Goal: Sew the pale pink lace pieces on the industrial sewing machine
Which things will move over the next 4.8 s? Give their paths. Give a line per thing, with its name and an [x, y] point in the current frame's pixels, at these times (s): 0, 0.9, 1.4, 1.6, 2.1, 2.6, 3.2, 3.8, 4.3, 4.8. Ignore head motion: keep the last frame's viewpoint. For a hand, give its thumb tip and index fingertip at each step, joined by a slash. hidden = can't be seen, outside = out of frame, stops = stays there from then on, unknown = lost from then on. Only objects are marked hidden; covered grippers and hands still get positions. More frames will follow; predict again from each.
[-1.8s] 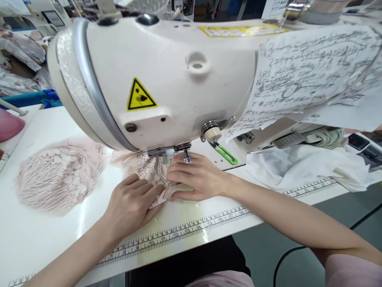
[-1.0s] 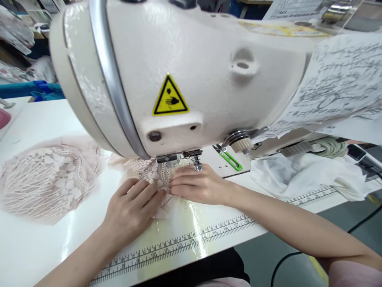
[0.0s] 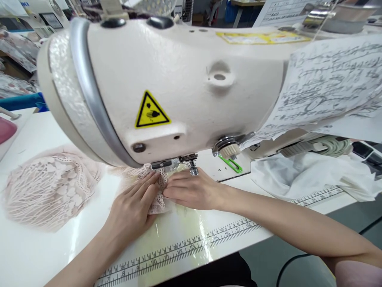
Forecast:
left hand: [162, 200]/[161, 186] [158, 193]/[167, 177] [157, 196]/[165, 183] [154, 192]/[162, 182] [146, 189]/[158, 177] [153, 189]/[158, 176] [160, 190]/[164, 173] [156, 192]/[162, 187] [152, 189]/[157, 183] [152, 188]/[160, 170]
right hand: [169, 192]/[170, 196] [173, 180]/[169, 183] [172, 183]/[166, 188] [171, 183]/[165, 189] [169, 180]/[163, 185] [173, 175]/[165, 177] [178, 167]/[172, 174] [178, 170]/[170, 175] [169, 177]/[166, 183] [170, 177]/[167, 186]

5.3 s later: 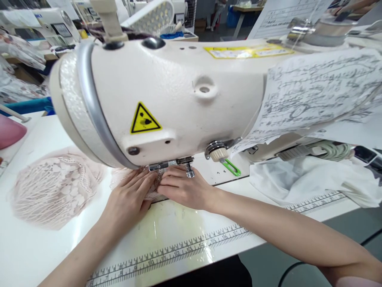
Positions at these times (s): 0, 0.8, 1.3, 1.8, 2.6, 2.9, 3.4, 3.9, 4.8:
left hand: [149, 189]/[158, 172] [153, 192]/[156, 188] [153, 190]/[158, 173] [153, 193]/[159, 176] [155, 190]/[163, 175] [156, 189]/[163, 172] [149, 190]/[161, 176] [149, 189]/[157, 174] [151, 188]/[155, 172]
right hand: [166, 182]/[163, 190] [160, 188]/[160, 188] [164, 184]/[161, 188] [166, 184]/[162, 188] [171, 178]/[167, 179] [169, 178]/[167, 178] [170, 175]/[166, 180] [163, 180]/[159, 182] [166, 181]/[161, 189]

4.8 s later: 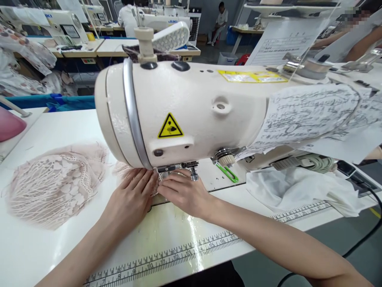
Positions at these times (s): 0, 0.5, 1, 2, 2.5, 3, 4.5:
right hand: [169, 184]/[163, 191] [174, 179]/[169, 185] [176, 176]/[172, 182] [167, 186]/[162, 182] [167, 184]/[163, 176] [167, 182]/[163, 171] [170, 180]/[165, 172]

